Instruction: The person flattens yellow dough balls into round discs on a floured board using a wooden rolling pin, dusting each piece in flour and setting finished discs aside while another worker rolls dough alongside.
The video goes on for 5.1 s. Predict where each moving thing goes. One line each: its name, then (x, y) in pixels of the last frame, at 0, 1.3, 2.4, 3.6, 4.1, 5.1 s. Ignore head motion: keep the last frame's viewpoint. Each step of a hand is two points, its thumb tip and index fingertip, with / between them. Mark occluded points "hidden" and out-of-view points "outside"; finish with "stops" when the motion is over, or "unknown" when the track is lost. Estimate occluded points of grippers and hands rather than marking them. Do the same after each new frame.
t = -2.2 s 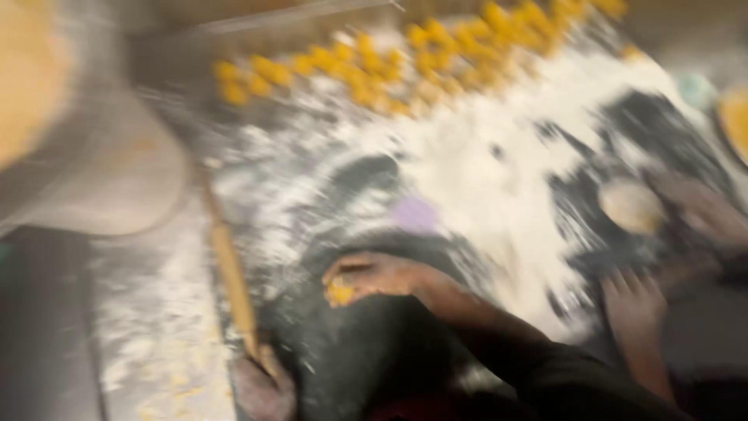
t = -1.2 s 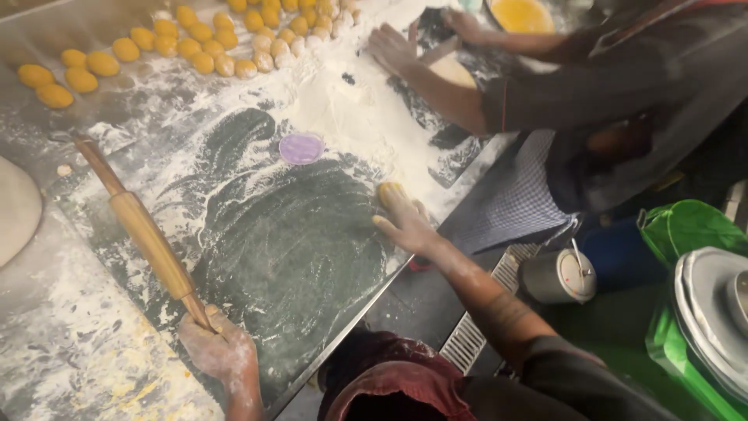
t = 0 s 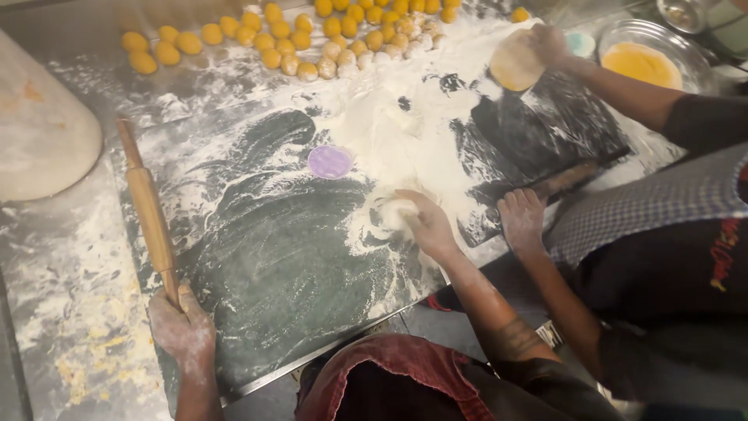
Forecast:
light wooden rolling pin: (151, 219) (167, 221) (168, 221) (169, 229) (170, 230) (315, 290)
yellow dough piece: (397, 214) (382, 230) (373, 235) (278, 284) (292, 283) (292, 283)
left hand: (185, 288)/(175, 296) (196, 292)/(185, 296) (194, 295)/(183, 293) (193, 309)/(181, 301) (192, 308)/(180, 302) (245, 338)/(250, 309)
right hand: (403, 210)/(397, 194) (383, 241)/(385, 210) (348, 278)/(365, 223) (267, 325)/(273, 260) (255, 250)/(264, 195) (365, 251)/(356, 229)

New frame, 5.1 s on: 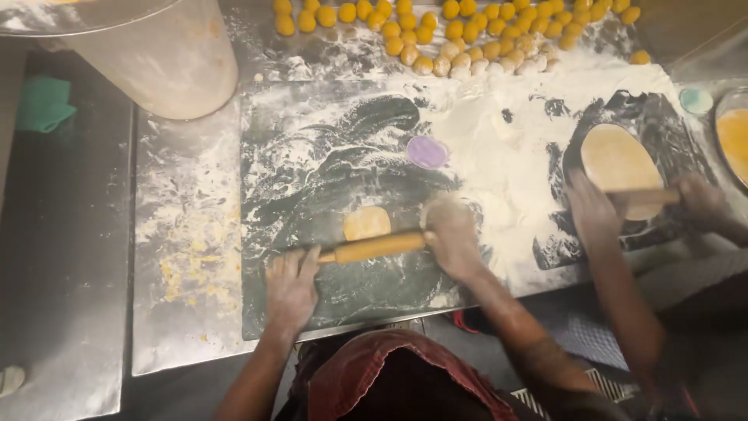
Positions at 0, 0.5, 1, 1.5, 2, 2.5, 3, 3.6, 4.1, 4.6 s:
light wooden rolling pin: (379, 247) (372, 236) (355, 227) (347, 207) (346, 257) (291, 170) (288, 168) (291, 170) (296, 175) (358, 234)
yellow dough piece: (367, 225) (369, 227) (356, 218) (354, 207) (348, 219) (351, 228) (517, 177) (521, 156) (404, 235) (352, 229)
left hand: (306, 273)/(316, 249) (311, 242)/(319, 222) (293, 225)/(310, 212) (291, 212)/(307, 196) (292, 279)/(299, 269) (275, 214)/(261, 217) (271, 225)/(262, 219) (277, 220)/(264, 217) (277, 224)/(265, 219) (307, 245)/(308, 233)
right hand: (436, 222)/(433, 201) (426, 242)/(417, 224) (407, 235)/(405, 218) (408, 220)/(396, 211) (404, 253)/(406, 230) (356, 206)/(362, 199) (537, 171)/(535, 168) (525, 152)/(519, 147) (386, 271)/(387, 244) (408, 231)/(421, 204)

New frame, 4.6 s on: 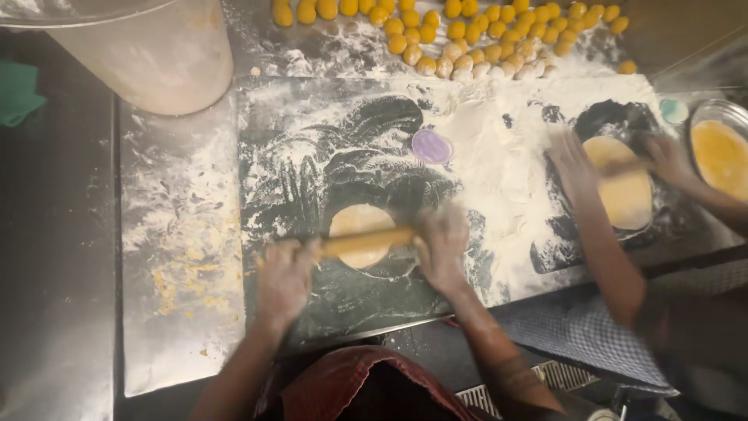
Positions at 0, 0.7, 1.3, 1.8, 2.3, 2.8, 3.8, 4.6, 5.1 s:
light wooden rolling pin: (366, 240) (357, 212) (347, 180) (339, 175) (340, 186) (337, 179) (331, 185) (342, 256) (345, 271)
yellow dough piece: (361, 235) (357, 229) (350, 218) (342, 212) (343, 219) (339, 215) (339, 226) (338, 233) (335, 224)
left hand: (312, 251)/(313, 239) (300, 219)/(310, 196) (299, 188)/(299, 177) (283, 189)/(290, 180) (285, 186)/(293, 190) (278, 190)/(283, 172) (272, 192)/(281, 190) (273, 284)/(288, 265) (290, 303)/(290, 281)
right hand: (417, 236)/(432, 210) (412, 228)/(409, 219) (404, 187)/(394, 181) (397, 189)/(391, 180) (400, 188)/(392, 188) (401, 190)/(390, 175) (394, 199)/(385, 186) (401, 242)/(386, 235) (398, 261)/(394, 241)

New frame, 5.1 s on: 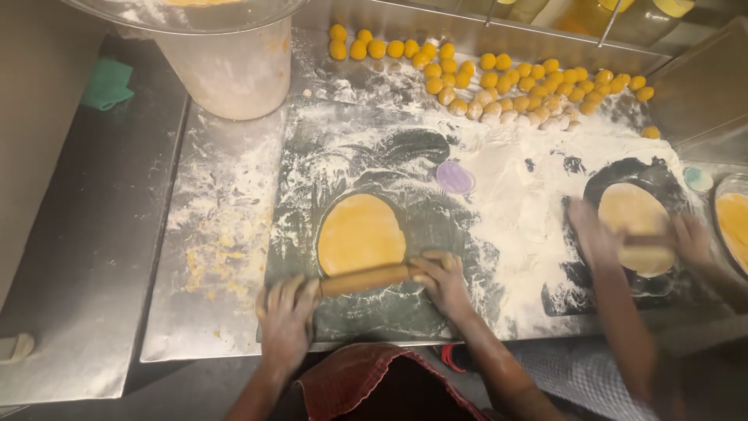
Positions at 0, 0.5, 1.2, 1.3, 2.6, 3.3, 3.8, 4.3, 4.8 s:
light wooden rolling pin: (365, 280) (327, 173) (307, 172) (306, 173) (308, 175) (318, 177) (389, 240) (388, 252) (392, 259)
yellow dough piece: (361, 237) (365, 237) (386, 243) (456, 231) (375, 253) (403, 261) (387, 245) stops
left hand: (311, 302)/(315, 280) (300, 222)/(291, 213) (289, 227)/(282, 218) (288, 229)/(282, 220) (283, 227)/(271, 219) (287, 229)/(278, 218) (340, 259)/(347, 233) (336, 264)/(343, 247) (331, 292)/(341, 272)
right hand: (414, 279)/(413, 260) (368, 205)/(373, 199) (419, 219)/(416, 214) (490, 215)/(488, 212) (399, 296)/(398, 287) (366, 269)/(384, 226) (438, 236)/(431, 227) (443, 253)/(433, 250) (441, 245)/(429, 238)

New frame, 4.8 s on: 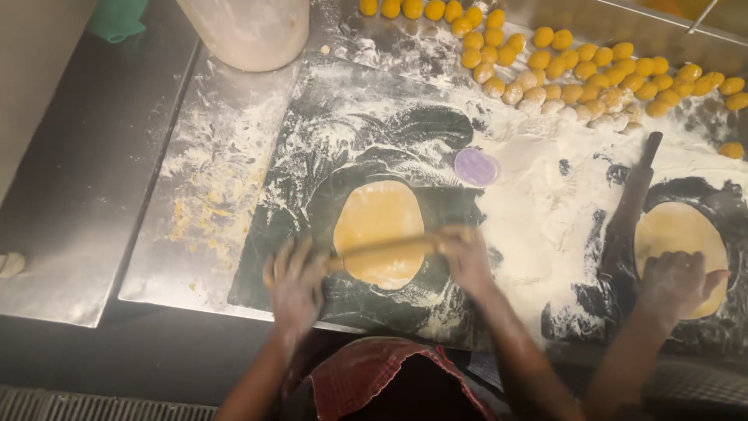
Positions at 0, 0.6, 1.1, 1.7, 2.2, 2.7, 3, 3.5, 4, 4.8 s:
light wooden rolling pin: (383, 250) (374, 205) (373, 209) (373, 202) (372, 250) (385, 254) (367, 164) (380, 167) (362, 249) (280, 130)
yellow dough piece: (379, 234) (376, 221) (374, 223) (372, 218) (367, 228) (369, 223) (368, 215) (367, 215) (361, 219) (296, 245)
left hand: (313, 272)/(327, 254) (301, 229)/(314, 207) (307, 208)/(333, 195) (316, 189)/(336, 175) (298, 270)/(319, 251) (317, 282)/(323, 262) (299, 171)/(304, 164) (315, 161)/(325, 148) (298, 266)/(297, 255) (300, 216)/(313, 178)
right hand: (440, 245)/(429, 235) (426, 202)/(419, 191) (432, 234)/(426, 222) (428, 229)/(427, 224) (428, 249)/(419, 239) (441, 228)/(425, 221) (425, 171)/(414, 161) (433, 182)/(430, 172) (425, 254)/(455, 231) (299, 255)/(301, 236)

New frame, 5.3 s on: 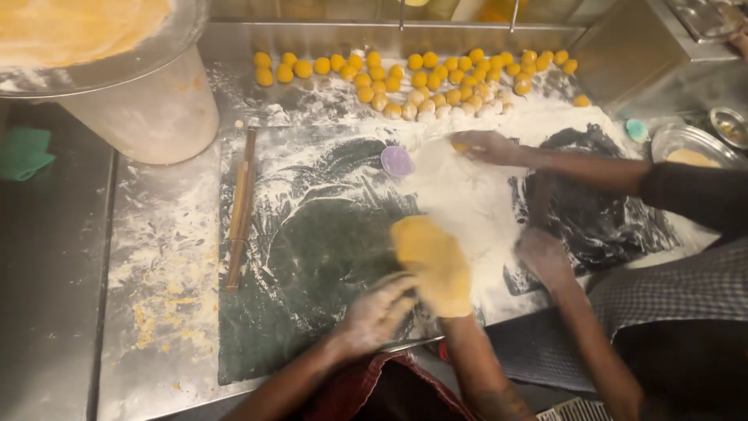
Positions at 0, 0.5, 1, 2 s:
light wooden rolling pin: (242, 201) (242, 201) (241, 213) (353, 270)
yellow dough piece: (434, 264) (342, 261) (353, 260) (354, 253)
left hand: (413, 301)/(417, 279) (306, 310)/(311, 293) (266, 277)/(247, 252) (289, 286)/(308, 265)
right hand: (449, 241)/(428, 230) (360, 253)/(377, 221) (306, 276)/(322, 236) (408, 276)/(398, 263)

